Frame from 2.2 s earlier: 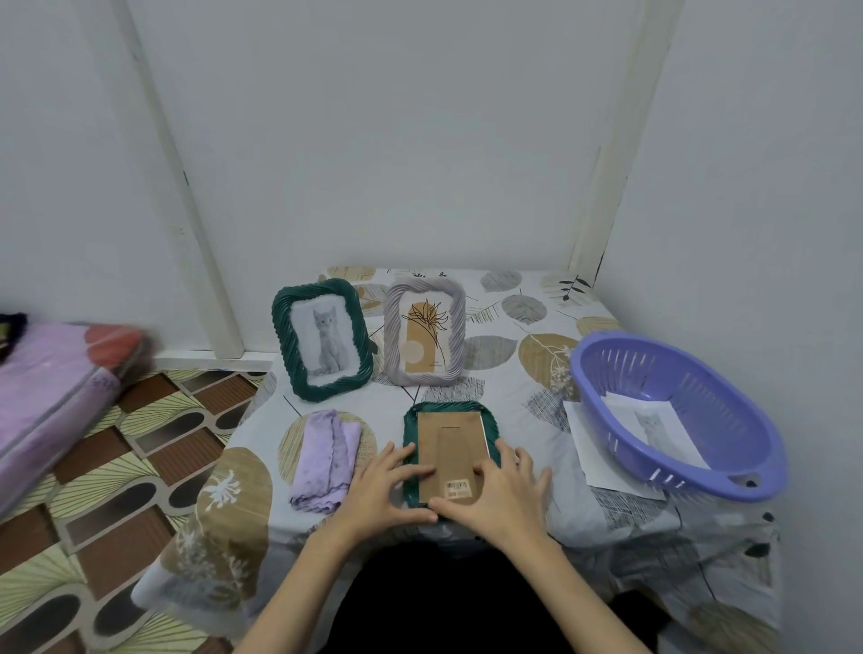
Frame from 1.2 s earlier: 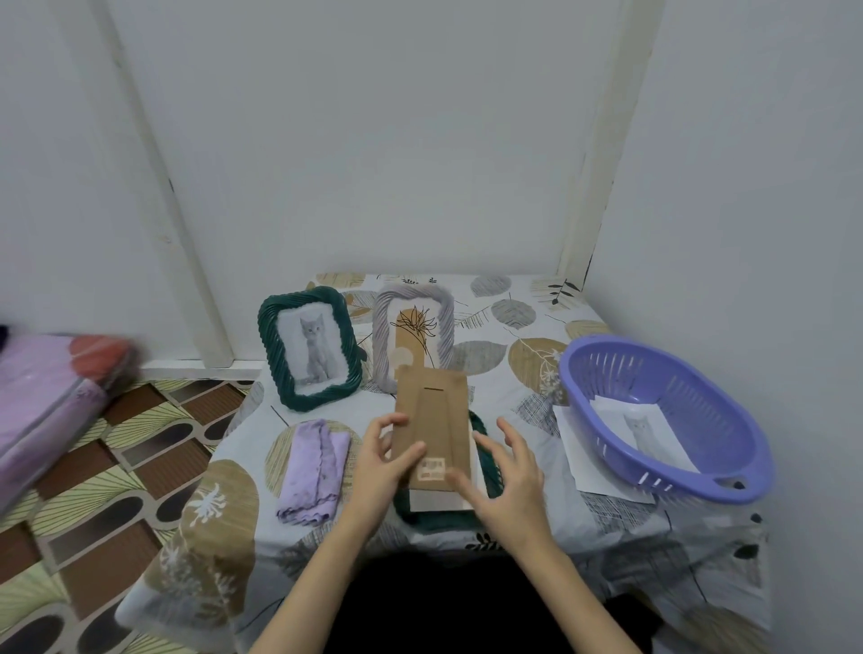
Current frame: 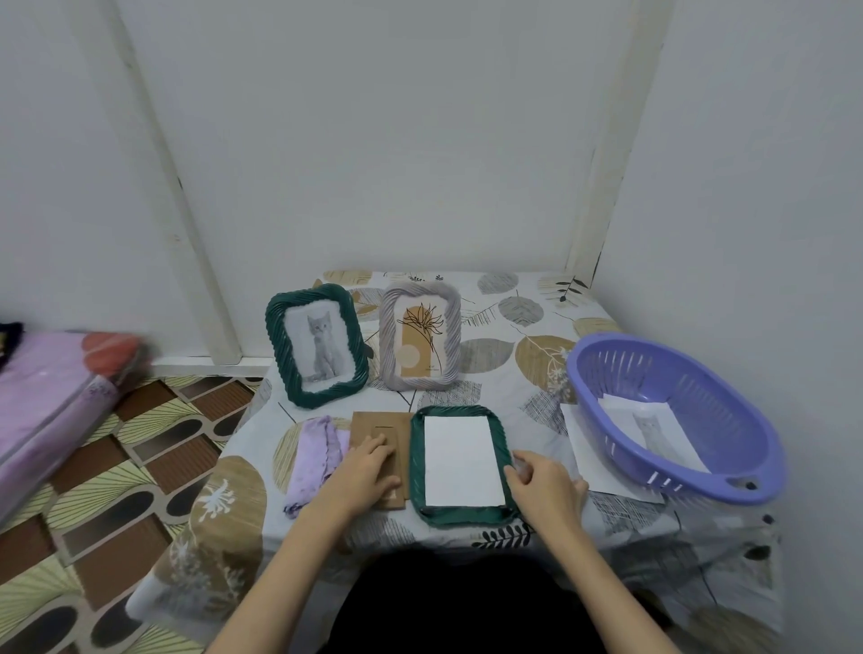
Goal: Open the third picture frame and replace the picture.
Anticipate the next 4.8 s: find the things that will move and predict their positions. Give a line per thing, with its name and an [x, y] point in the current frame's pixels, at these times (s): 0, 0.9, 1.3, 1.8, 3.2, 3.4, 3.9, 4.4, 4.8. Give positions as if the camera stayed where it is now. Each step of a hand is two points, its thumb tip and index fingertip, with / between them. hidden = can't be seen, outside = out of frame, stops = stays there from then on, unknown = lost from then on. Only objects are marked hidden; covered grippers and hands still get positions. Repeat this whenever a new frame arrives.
white paper insert: [462, 460] [460, 442] [519, 404] [583, 418] [586, 454] stops
gray cat print with white back: [653, 433] [653, 433] [653, 433] [653, 433] [657, 423] [649, 397] [586, 376] [460, 423] [460, 450]
left hand: [397, 470]/[391, 434] [438, 453]/[421, 427] [494, 430]/[495, 393] [564, 461]/[549, 414] [617, 421]/[597, 381] [608, 410]/[599, 373] [565, 391]/[551, 346] [433, 448]/[436, 418] [437, 481]/[433, 445]
right hand: [510, 459]/[512, 447] [491, 457]/[490, 450] [555, 417]/[548, 404] [633, 418]/[625, 388] [686, 450]/[692, 431] [694, 414]/[693, 423] [586, 395]/[574, 375] [486, 452]/[480, 428] [487, 479]/[478, 456]

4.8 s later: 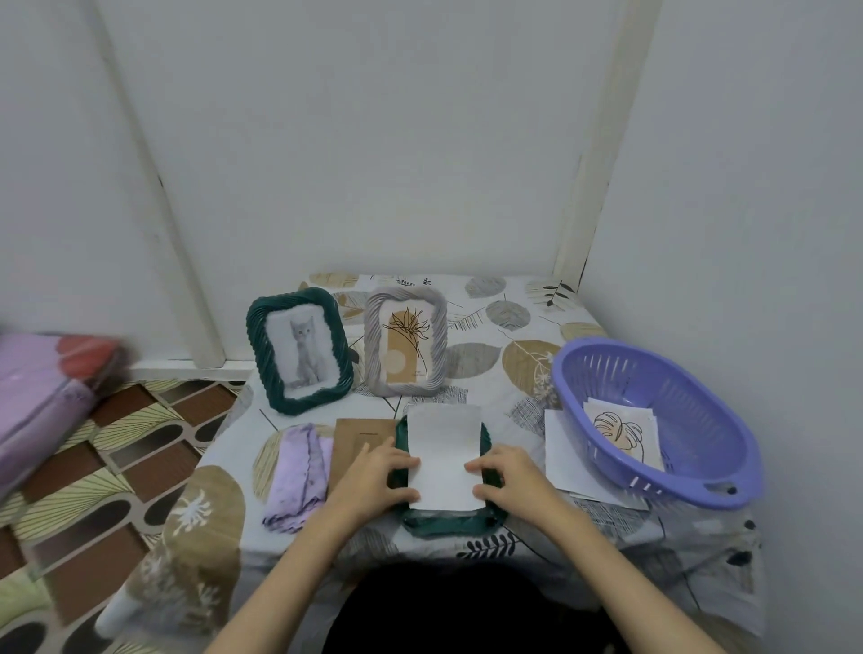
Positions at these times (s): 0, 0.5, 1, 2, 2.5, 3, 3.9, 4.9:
gray cat print with white back: [445, 457] [446, 458] [446, 461] [446, 462] [446, 468] [445, 469] [449, 466] [507, 470]
left hand: [422, 490]/[418, 452] [425, 494]/[421, 460] [426, 500]/[422, 462] [432, 514]/[424, 464] [425, 511]/[422, 446] [432, 513]/[422, 443] [433, 504]/[427, 444] [457, 480]/[430, 433]
right hand: [471, 487]/[463, 463] [491, 484]/[474, 455] [472, 493]/[471, 465] [473, 501]/[471, 470] [446, 499]/[454, 448] [441, 499]/[453, 438] [462, 462]/[479, 420] [536, 452]/[529, 436]

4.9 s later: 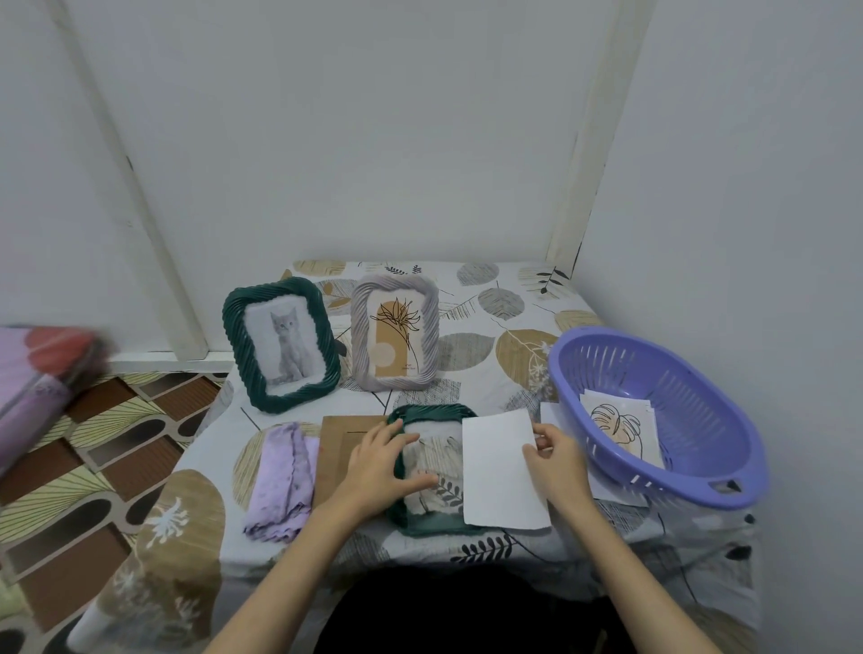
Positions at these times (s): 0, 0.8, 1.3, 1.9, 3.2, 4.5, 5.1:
gray cat print with white back: [503, 469] [557, 420] [652, 353] [631, 424] stops
left hand: [451, 483]/[422, 431] [444, 473]/[427, 423] [443, 465]/[427, 421] [430, 457]/[412, 420] [425, 468]/[405, 419] [426, 482]/[411, 424] [425, 484]/[410, 424]
right hand: [533, 449]/[525, 432] [588, 397]/[577, 370] [677, 360]/[653, 319] [583, 358]/[576, 349] [456, 438]/[469, 423] [440, 455]/[454, 423] [454, 469]/[457, 430]

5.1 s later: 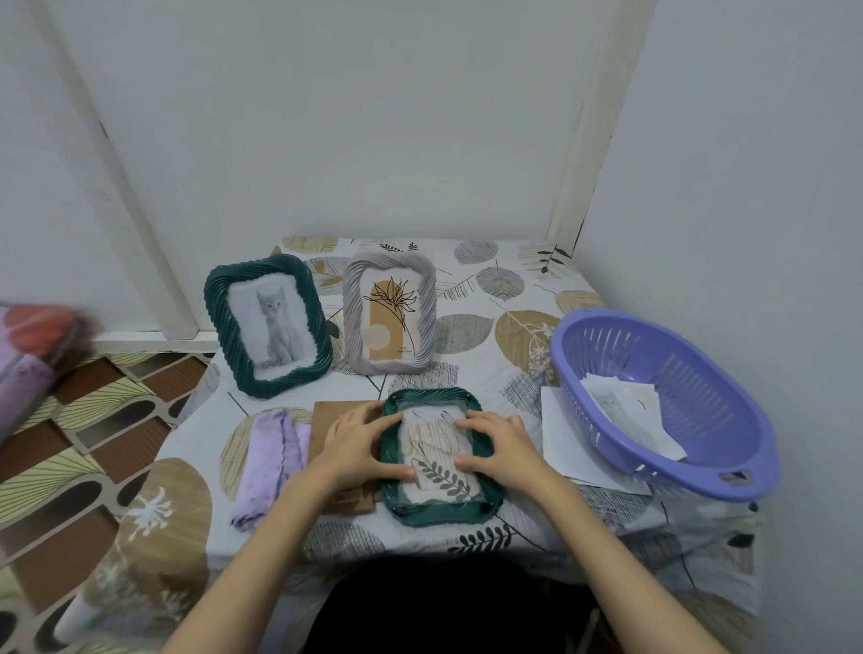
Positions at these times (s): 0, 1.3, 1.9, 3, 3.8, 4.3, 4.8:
gray cat print with white back: [632, 417] [641, 386] [443, 370] [436, 443] [440, 453] stops
left hand: [421, 475]/[406, 409] [422, 478]/[406, 411] [390, 354]/[434, 360] [418, 468]/[409, 411] [416, 488]/[416, 431] [416, 488]/[412, 430] [389, 434]/[355, 385]
right hand: [451, 456]/[455, 416] [659, 372]/[654, 364] [443, 414]/[443, 392] [459, 468]/[454, 428] [459, 481]/[456, 428] [442, 471]/[453, 419] [441, 470]/[452, 419]

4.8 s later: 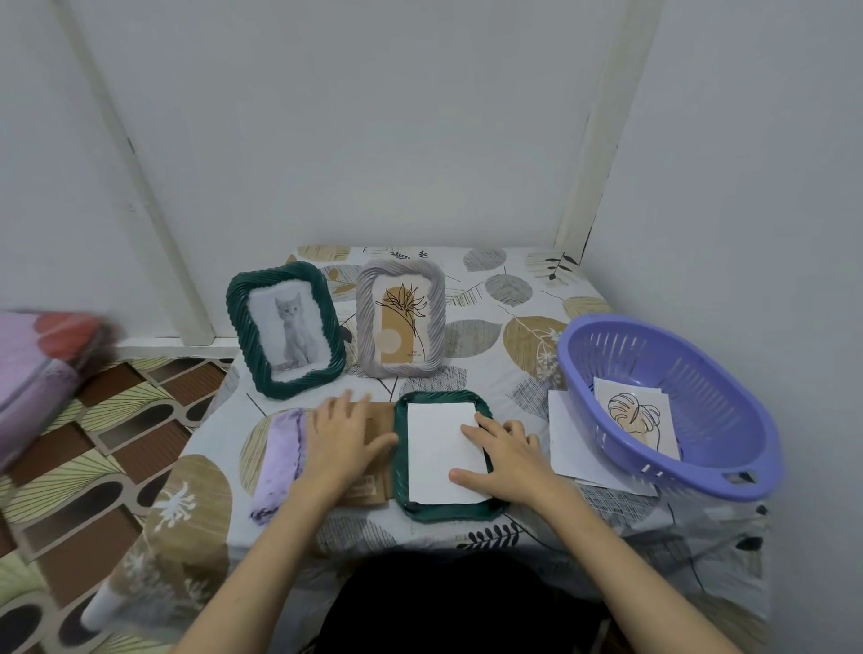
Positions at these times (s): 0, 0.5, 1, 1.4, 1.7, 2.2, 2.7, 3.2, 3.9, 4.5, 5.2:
brown cardboard frame backing: [369, 458] [350, 446] [371, 417] [444, 427] [449, 441] [449, 447] stops
left hand: [400, 434]/[368, 387] [374, 426]/[343, 392] [377, 394]/[351, 357] [433, 413]/[412, 376] [423, 446]/[413, 395] [424, 461]/[414, 398] [424, 466]/[417, 406] [424, 468]/[420, 418] [442, 483]/[420, 423] [441, 484]/[421, 428] [429, 431]/[407, 402]
right hand: [450, 469]/[461, 420] [453, 474]/[466, 426] [456, 471]/[467, 424] [466, 444]/[472, 399] [470, 456]/[481, 408] [473, 456]/[481, 405] [467, 467]/[476, 420] [469, 467]/[476, 427] [473, 417]/[476, 394] [469, 417]/[469, 397] [469, 418]/[479, 382]

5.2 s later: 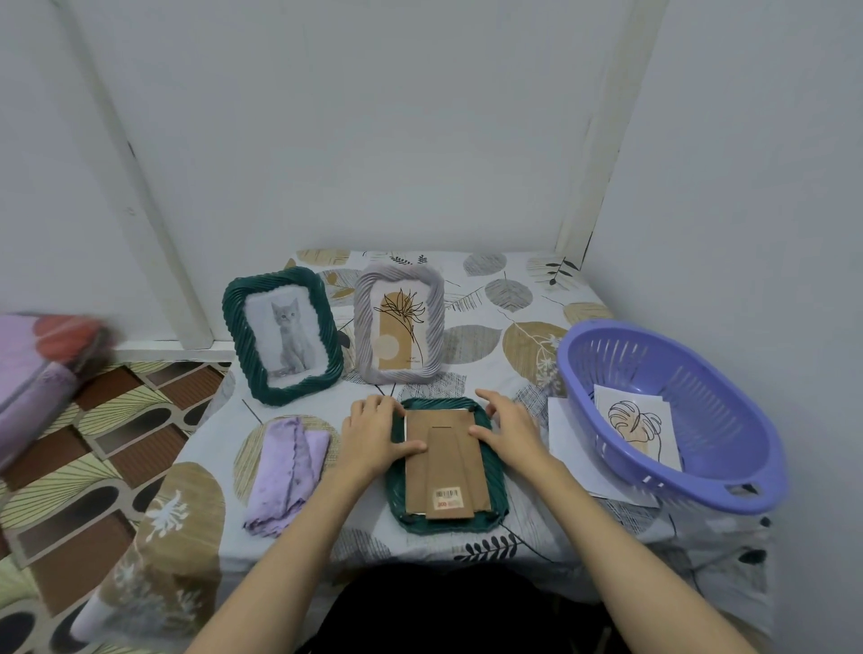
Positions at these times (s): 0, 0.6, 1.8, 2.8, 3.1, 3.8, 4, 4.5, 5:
left hand: [426, 439]/[405, 409] [425, 441]/[409, 398] [424, 497]/[415, 442] [421, 495]/[416, 442] [420, 490]/[411, 466] [410, 496]/[413, 472] [419, 517]/[415, 472] [421, 517]/[415, 472] [419, 497]/[413, 481]
right hand: [467, 425]/[477, 389] [466, 425]/[478, 390] [481, 514]/[475, 475] [475, 511]/[477, 492] [487, 513]/[485, 492] [487, 496]/[484, 487] [485, 494]/[480, 480] [486, 498]/[480, 485] [483, 496]/[478, 488]

